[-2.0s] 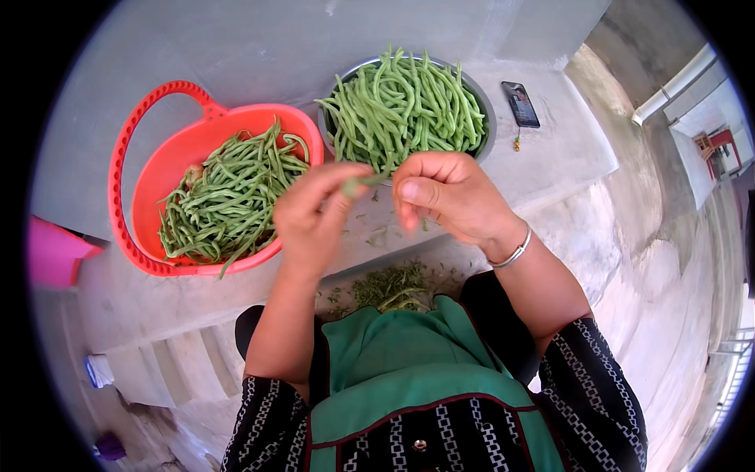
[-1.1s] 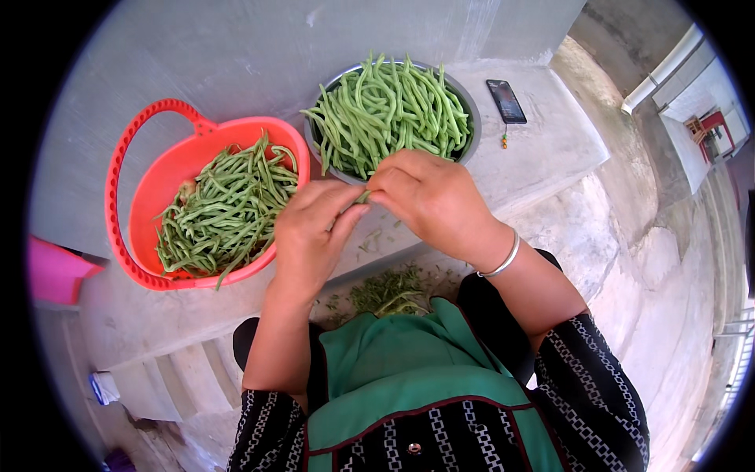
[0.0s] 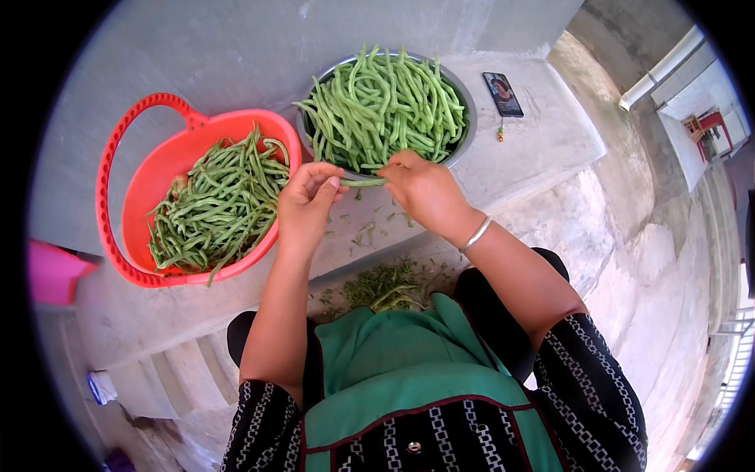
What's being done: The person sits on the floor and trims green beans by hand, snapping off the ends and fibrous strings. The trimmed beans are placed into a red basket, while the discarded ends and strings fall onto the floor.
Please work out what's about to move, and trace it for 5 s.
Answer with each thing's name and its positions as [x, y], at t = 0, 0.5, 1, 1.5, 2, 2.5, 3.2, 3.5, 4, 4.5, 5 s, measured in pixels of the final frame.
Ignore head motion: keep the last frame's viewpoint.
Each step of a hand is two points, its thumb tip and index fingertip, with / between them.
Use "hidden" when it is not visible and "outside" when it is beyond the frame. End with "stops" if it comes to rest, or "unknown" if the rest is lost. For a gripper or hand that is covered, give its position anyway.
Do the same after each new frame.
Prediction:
bunch of long green beans: hidden hidden [245, 155] [233, 72] [404, 231] [337, 227] [244, 211] [262, 218] [387, 226] [337, 209] [366, 236]
left hand: [336, 178]/[336, 169] [323, 193]/[322, 178] [195, 205]/[192, 195] [201, 186]/[200, 176] [360, 216]/[358, 192] [315, 182]/[332, 170] [147, 203]/[156, 172] [164, 185]/[175, 163] [397, 232]/[386, 225] [351, 217]/[339, 201] [383, 228]/[382, 225]
right hand: [393, 186]/[386, 174] [411, 165]/[408, 162] [253, 165]/[254, 162] [237, 71]/[241, 64] [394, 204]/[387, 187] [365, 175]/[367, 168] [339, 233]/[344, 223] [349, 245]/[354, 243] [385, 143]/[372, 153] [400, 180]/[398, 159] [372, 195]/[375, 190]

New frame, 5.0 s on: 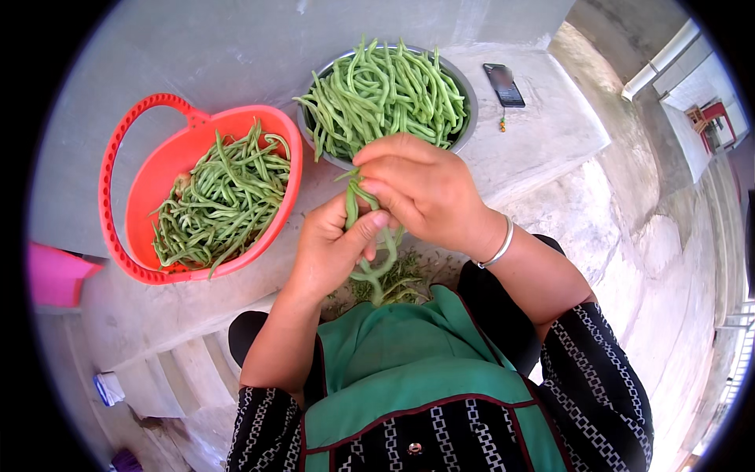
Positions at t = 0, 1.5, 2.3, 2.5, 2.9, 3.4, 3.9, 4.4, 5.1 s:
bunch of long green beans: [366, 224] [308, 196] [360, 224] [381, 262] [368, 228] [343, 205] [346, 218] [263, 185] [347, 237]
left hand: [383, 217]/[382, 214] [229, 183]/[238, 161] [360, 220]/[358, 212] [359, 210]/[387, 216] [384, 206]/[389, 199] [352, 211]/[350, 191] [352, 199]/[353, 190] [195, 169]/[203, 155] [340, 245]/[358, 210]
right hand: [370, 182]/[372, 177] [356, 173]/[344, 178] [383, 208]/[393, 199] [365, 208]/[369, 199] [413, 112]/[400, 132] [387, 182]/[383, 169] [367, 187]/[370, 177] [365, 206]/[369, 213] [394, 247]/[410, 225]

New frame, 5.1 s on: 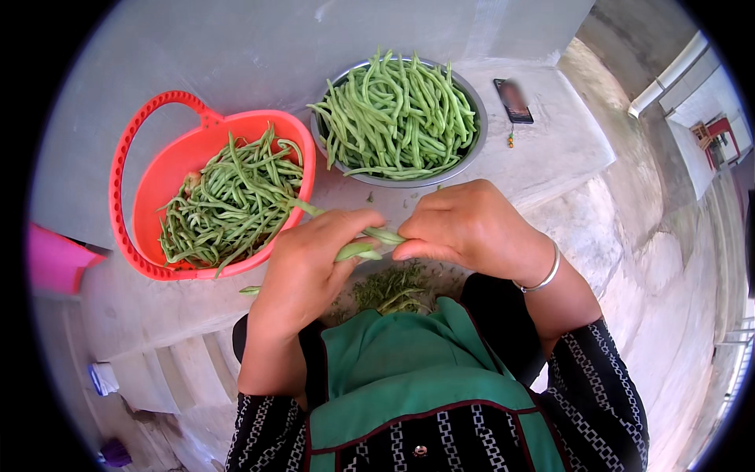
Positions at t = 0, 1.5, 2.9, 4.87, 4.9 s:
bunch of long green beans: [360, 244] [322, 229] [336, 222] hidden hidden
left hand: [351, 251]/[372, 219] [265, 186]/[294, 183] [312, 181]/[327, 163] [211, 161]/[214, 148] [202, 171]/[204, 158]
right hand: [405, 256]/[422, 235] [369, 232]/[353, 221] [349, 219]/[352, 211] [360, 98]/[359, 80] [335, 104]/[333, 88]

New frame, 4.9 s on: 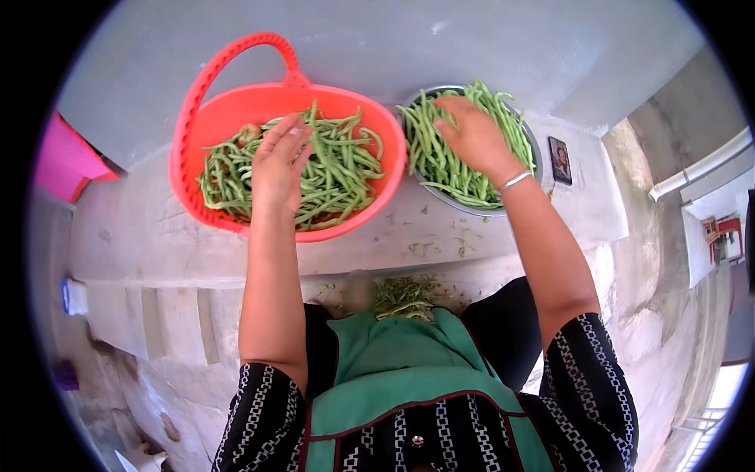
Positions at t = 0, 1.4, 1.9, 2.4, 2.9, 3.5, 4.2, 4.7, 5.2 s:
pair of green beans: hidden [424, 186] [455, 212] [454, 221] [383, 169] [422, 245] [446, 244] [444, 216] [376, 178]
left hand: [292, 129]/[293, 116] [445, 182]/[450, 175] [461, 224]/[464, 224] [460, 233]/[461, 231] [359, 137]/[377, 139] [398, 177]/[407, 166] [448, 234]/[446, 222] [459, 197]/[463, 198] [342, 127]/[360, 125]
right hand: [439, 120]/[439, 103] [437, 232]/[438, 207] [501, 202]/[505, 195] [479, 212]/[477, 211] [495, 203]/[491, 192] [524, 230]/[526, 215] [514, 255]/[516, 243] [483, 212]/[486, 199] [469, 220]/[466, 189]

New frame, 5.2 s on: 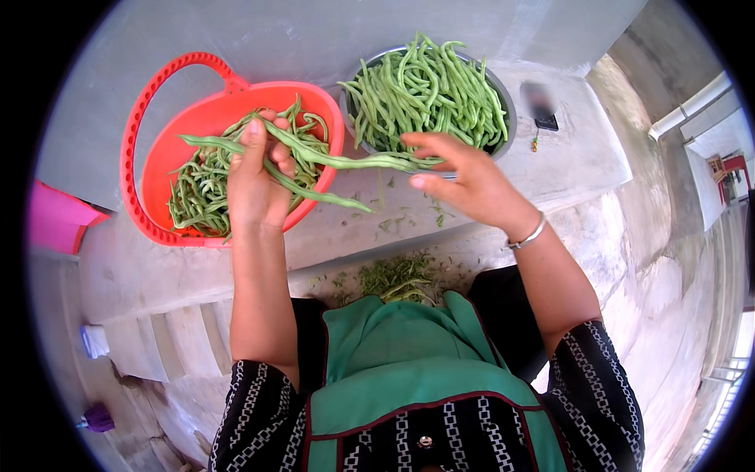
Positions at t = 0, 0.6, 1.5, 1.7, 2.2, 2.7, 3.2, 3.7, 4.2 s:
pair of green beans: [301, 163] [348, 184] [334, 190] [330, 196] [379, 209] [380, 228] [416, 140] hidden hidden
left hand: [252, 122]/[271, 114] [330, 116]/[352, 111] [295, 126]/[328, 119] [319, 131]/[358, 129] [390, 170]/[419, 187] [389, 176]/[417, 200] [393, 72]/[411, 79] [369, 137]/[384, 135] [345, 204]/[329, 186]
right hand: [415, 185]/[404, 150] [449, 89]/[455, 78] [371, 256]/[377, 243] [389, 234]/[392, 225] [433, 126]/[416, 128] [437, 146]/[441, 136] [429, 157]/[429, 117] [466, 106]/[461, 102] [461, 195]/[473, 173]

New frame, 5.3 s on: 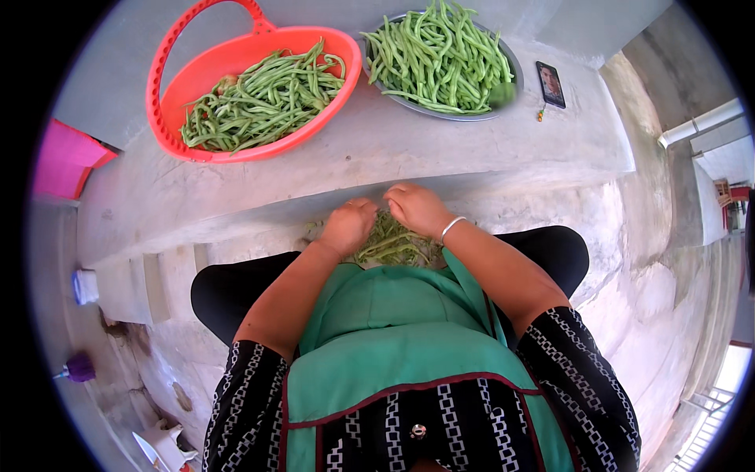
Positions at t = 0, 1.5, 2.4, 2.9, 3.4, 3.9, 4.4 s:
red plastic basket: [257, 94] [241, 105] [208, 122] stops
small handful of green beans: hidden hidden hidden hidden [225, 119] [226, 61] [221, 26]
left hand: [376, 226]/[380, 210] [216, 165]/[220, 167] [227, 144]/[230, 144] [245, 133]/[252, 135] [222, 125]/[227, 143] [227, 110]/[234, 114] [210, 103]/[209, 97]
right hand: [394, 207]/[391, 201] [327, 98]/[323, 95] [420, 100]/[411, 101] [398, 108]/[391, 107] [228, 127]/[219, 124] [231, 54]/[229, 50] [250, 10]/[241, 2]

